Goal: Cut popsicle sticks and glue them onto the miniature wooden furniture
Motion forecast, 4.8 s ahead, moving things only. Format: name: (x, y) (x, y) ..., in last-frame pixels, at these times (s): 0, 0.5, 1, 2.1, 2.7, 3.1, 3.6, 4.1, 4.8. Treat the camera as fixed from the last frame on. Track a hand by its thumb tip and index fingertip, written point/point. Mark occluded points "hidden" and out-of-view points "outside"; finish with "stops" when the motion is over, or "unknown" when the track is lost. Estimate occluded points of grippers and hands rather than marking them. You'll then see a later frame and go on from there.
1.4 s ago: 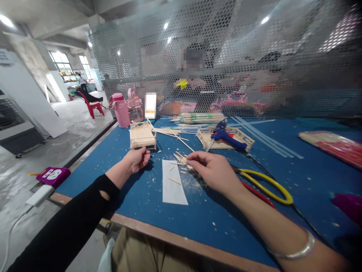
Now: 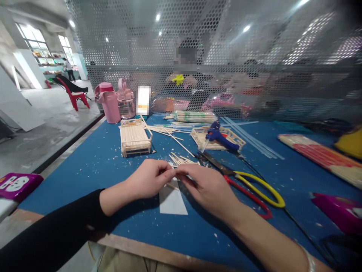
scissors with red and yellow handles: (235, 177) (232, 175) (239, 173) (188, 183) (191, 185) (198, 175) (206, 167) (206, 168) (209, 168)
short thin wooden stick: (172, 164) (171, 162) (171, 161) hidden hidden (178, 170) (181, 173) stops
left hand: (176, 170)/(171, 181) (167, 170)/(170, 173) (171, 160)/(170, 166) (173, 161)/(173, 161) (178, 165)/(177, 168) (178, 161)/(177, 165) (184, 175)/(188, 169) (179, 175)/(180, 178) (189, 175)/(183, 186)
right hand: (180, 172)/(174, 172) (232, 181)/(229, 173) (219, 179)/(215, 162) (171, 190)/(173, 164) (182, 185)/(174, 171) (186, 173)/(181, 171) (185, 169)/(186, 159) (181, 170)/(186, 159) (182, 171)/(189, 160)

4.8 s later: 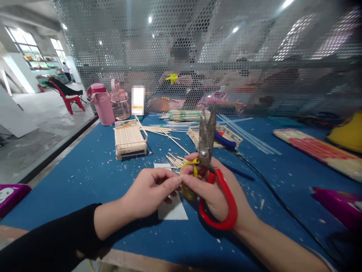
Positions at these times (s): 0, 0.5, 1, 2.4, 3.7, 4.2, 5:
scissors with red and yellow handles: (207, 168) (188, 179) (188, 184) (201, 168) (203, 160) (186, 176) (185, 180)
short thin wooden stick: (179, 176) hidden hidden (178, 177) (171, 156) hidden hidden
left hand: (187, 176)/(182, 188) (170, 159)/(171, 165) (175, 166)/(175, 170) (182, 182)/(186, 175) (175, 152)/(171, 159) (171, 162)/(168, 162) (165, 169)/(171, 173)
right hand: (180, 173)/(186, 161) (171, 193)/(174, 165) (169, 195)/(170, 169) (179, 172)/(180, 159) (182, 161)/(181, 151) (170, 193)/(171, 162) (167, 197)/(170, 167)

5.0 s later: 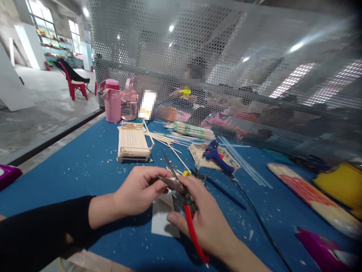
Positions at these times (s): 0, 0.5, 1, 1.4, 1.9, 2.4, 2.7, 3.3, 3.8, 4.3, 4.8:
scissors with red and yellow handles: (186, 198) (188, 202) (188, 202) (186, 204) (185, 203) (190, 201) (186, 200) (189, 205) (187, 206) (187, 204) (193, 196)
left hand: (168, 183)/(173, 188) (171, 183)/(176, 191) (172, 182)/(171, 193) (170, 184)/(177, 196) (166, 184)/(173, 194) (170, 177)/(172, 190) (168, 183)/(172, 196) (169, 187)/(171, 202) (169, 186)/(167, 203) (171, 185)/(165, 197) (171, 176)/(172, 186)
right hand: (166, 212)/(172, 181) (174, 216)/(171, 188) (173, 211)/(172, 185) (168, 209)/(167, 190) (179, 204)/(170, 188) (177, 201)/(169, 190) (166, 209)/(171, 184) (172, 226)/(169, 194) (169, 215)/(169, 195) (169, 207)/(167, 193) (174, 197)/(176, 181)

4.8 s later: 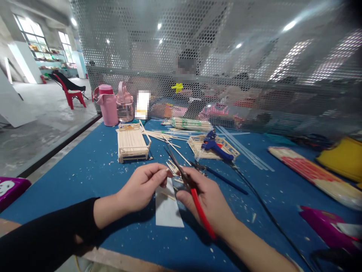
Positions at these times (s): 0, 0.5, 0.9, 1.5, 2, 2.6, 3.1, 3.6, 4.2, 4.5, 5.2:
scissors with red and yellow handles: (191, 187) (182, 188) (183, 191) (181, 190) (180, 191) (181, 191) (184, 193) (188, 185) (183, 191) (182, 192) (204, 179)
left hand: (169, 170)/(171, 180) (167, 176)/(175, 176) (162, 176)/(173, 176) (158, 176)/(168, 178) (159, 177)/(169, 177) (161, 179)/(171, 179) (160, 178)/(166, 183) (163, 173)/(168, 175) (158, 176)/(167, 178) (159, 175)/(166, 180) (169, 166)/(169, 180)
right hand: (174, 189)/(175, 174) (164, 200)/(171, 175) (166, 199)/(167, 181) (163, 200)/(166, 178) (162, 203)/(166, 179) (164, 204)/(167, 178) (167, 200)/(168, 181) (171, 191)/(170, 176) (166, 198)/(168, 184) (167, 196)/(170, 187) (190, 174)/(188, 166)

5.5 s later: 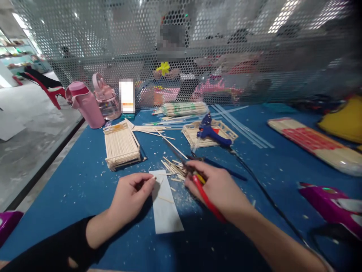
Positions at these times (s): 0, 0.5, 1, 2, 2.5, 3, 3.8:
scissors with red and yellow handles: (193, 175) (175, 185) (175, 182) (180, 174) (192, 168) (189, 177) (192, 181)
short thin wooden stick: hidden hidden hidden hidden hidden (169, 177) (169, 186)
left hand: (154, 179)/(157, 185) (155, 188)/(156, 198) (151, 186)/(157, 191) (167, 185)/(174, 183) (155, 182)/(161, 180) (162, 177)/(166, 179) (166, 182)/(166, 195)
right hand: (188, 176)/(181, 166) (180, 187)/(166, 181) (177, 185)/(166, 179) (166, 187)/(167, 169) (174, 175)/(179, 161) (170, 183)/(174, 167) (169, 185)/(176, 168)

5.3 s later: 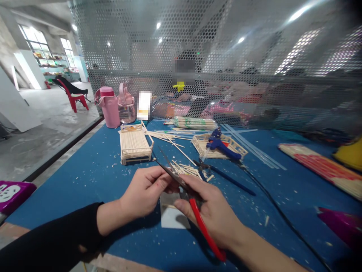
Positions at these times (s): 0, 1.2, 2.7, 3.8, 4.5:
scissors with red and yellow handles: (189, 194) (201, 177) (206, 182) (188, 189) (189, 193)
left hand: (175, 174)/(179, 186) (180, 185)/(186, 185) (189, 182)/(182, 200) (175, 171)/(177, 179) (178, 172)/(179, 181)
right hand: (172, 199)/(168, 185) (182, 180)/(184, 169) (183, 179)/(187, 170) (171, 201)/(172, 174) (187, 195)/(173, 184)

